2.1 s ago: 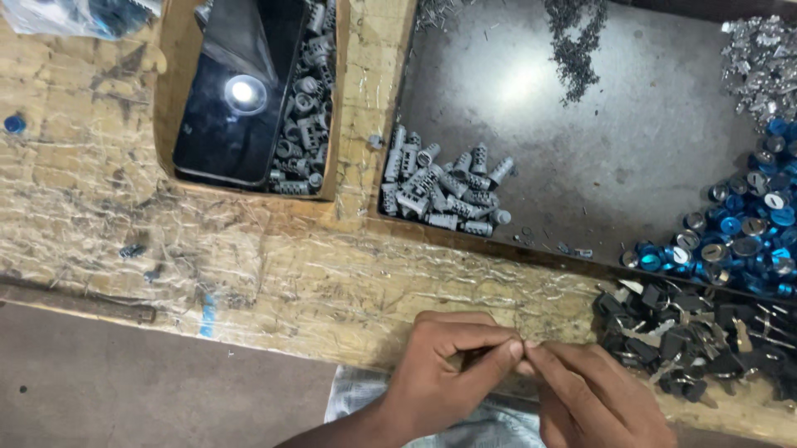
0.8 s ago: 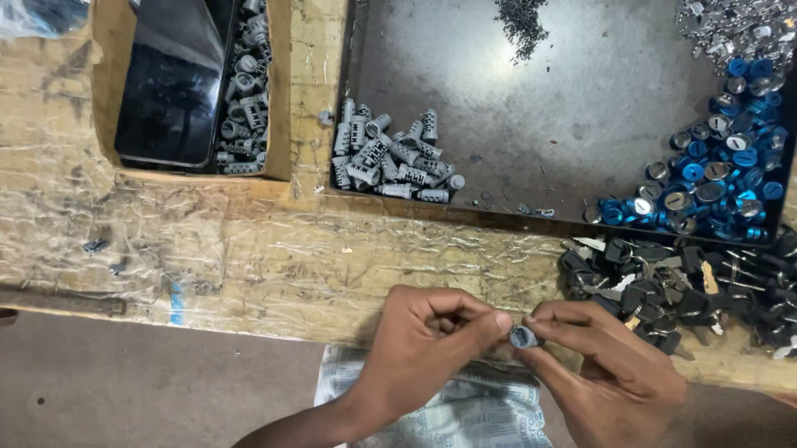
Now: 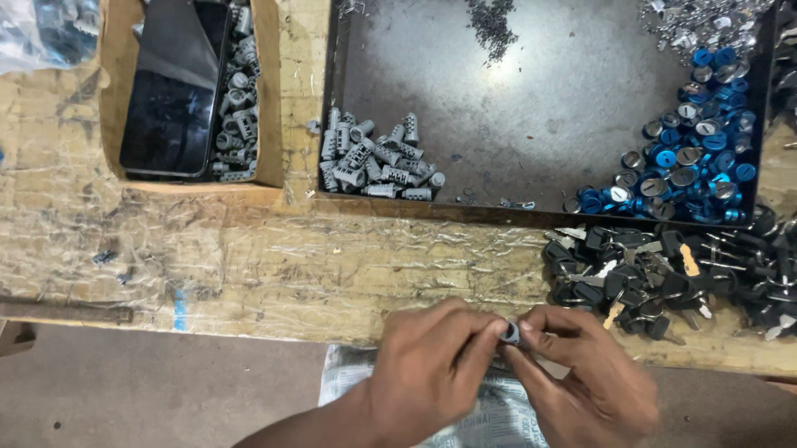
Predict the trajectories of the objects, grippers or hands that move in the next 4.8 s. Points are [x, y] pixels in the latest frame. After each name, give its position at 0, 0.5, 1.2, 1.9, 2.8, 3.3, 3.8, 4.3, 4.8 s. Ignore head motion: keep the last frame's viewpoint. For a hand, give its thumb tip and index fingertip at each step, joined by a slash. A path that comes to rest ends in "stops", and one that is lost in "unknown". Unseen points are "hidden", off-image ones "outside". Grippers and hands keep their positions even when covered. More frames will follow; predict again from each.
grey lock cylinder: [511, 333] [459, 299] [471, 315] [451, 320] [460, 395] [460, 377] [452, 328] [439, 337] [450, 312]
blue lock cap: hidden hidden [575, 159] hidden [467, 389] [464, 371] [456, 324] [443, 332] hidden
black-headed keys on a ring: hidden hidden hidden hidden hidden hidden [577, 345] [462, 347] [482, 299]
left hand: [504, 326]/[496, 325] [453, 291]/[457, 290] [477, 318]/[473, 306] [451, 323]/[449, 313] [452, 386]/[446, 370] [461, 369]/[468, 355] [457, 325]/[463, 326] [420, 336]/[449, 327] [467, 308]/[478, 297]
right hand: [511, 342]/[534, 332] [646, 199]/[656, 178] [604, 172]/[609, 153] [519, 257]/[535, 275] [470, 423]/[485, 383] [515, 409]/[490, 383] [587, 349]/[599, 334] [479, 348]/[490, 341] [500, 304]/[493, 298]

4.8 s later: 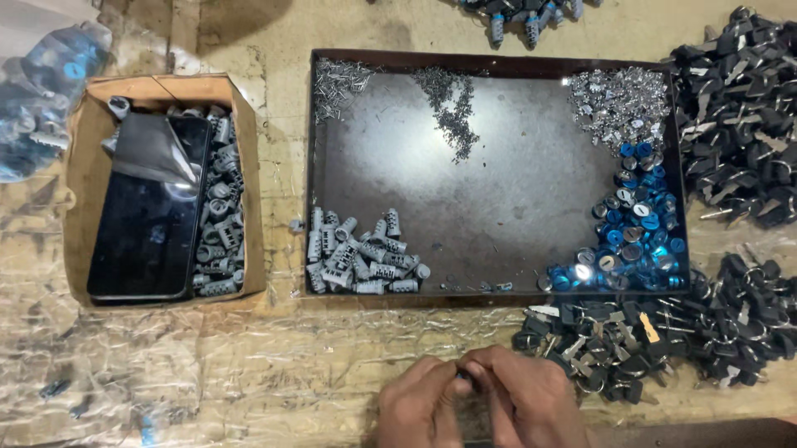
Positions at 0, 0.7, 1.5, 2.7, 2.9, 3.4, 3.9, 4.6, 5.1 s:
grey lock cylinder: [437, 392] [441, 357] [428, 342] stops
black-headed keys on a ring: [466, 375] [485, 372] [467, 353] stops
left hand: [450, 381]/[460, 369] [451, 382]/[449, 349] [442, 358]/[442, 355] [485, 395]/[486, 400] [491, 404]/[488, 411] [484, 395]/[483, 410] [441, 358]/[437, 362] [440, 354]/[445, 363] [461, 386]/[473, 387]
right hand: [481, 373]/[474, 368] [604, 141]/[617, 154] [520, 209]/[509, 195] [523, 395]/[509, 391] [527, 399]/[513, 399] [514, 401]/[508, 395] [445, 163]/[432, 150] [476, 370]/[477, 365] [476, 406]/[486, 408]

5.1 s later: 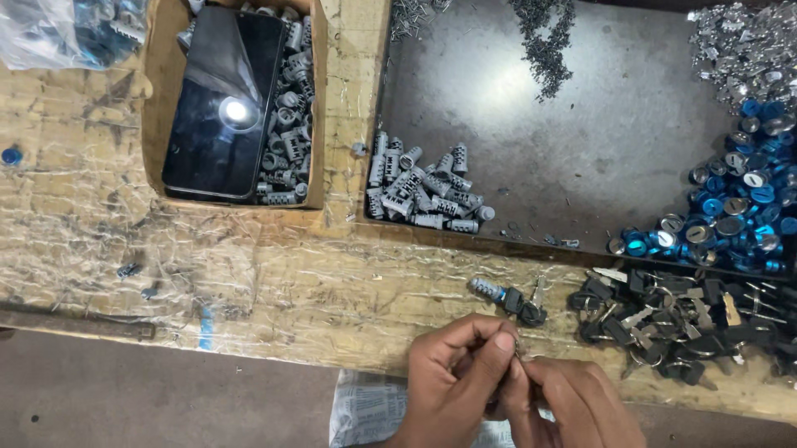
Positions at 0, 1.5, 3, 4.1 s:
grey lock cylinder: [483, 213] [549, 258] [528, 373] [533, 367]
left hand: [505, 339]/[517, 342] [484, 312]/[495, 334] [514, 358]/[499, 365] [511, 362]/[528, 351]
right hand: [517, 361]/[527, 364] [561, 268]/[577, 242] [540, 394]/[535, 359] [526, 379]/[533, 355]

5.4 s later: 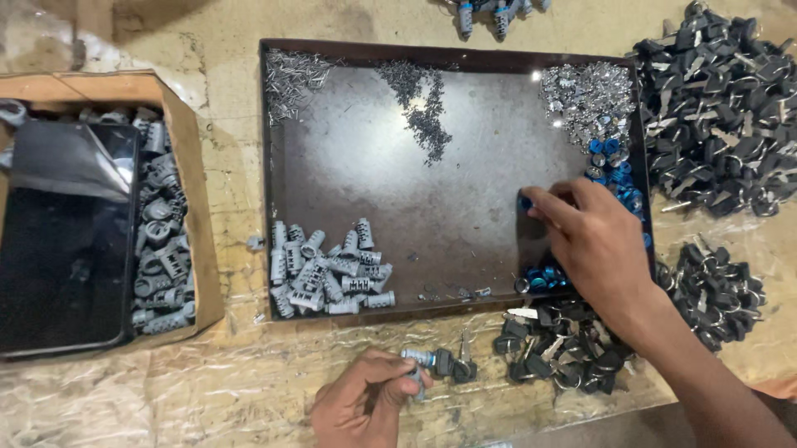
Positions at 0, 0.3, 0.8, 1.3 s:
grey lock cylinder: [417, 381] [446, 404] [422, 412] [402, 419]
blue lock cap: [526, 202] [503, 335] [449, 377] [403, 413]
left hand: [411, 370]/[410, 363] [442, 406]/[436, 400] outside/[460, 437] [409, 419]/[402, 398]
right hand: [548, 219]/[533, 194] [516, 346]/[517, 334] outside [539, 365]/[541, 334]

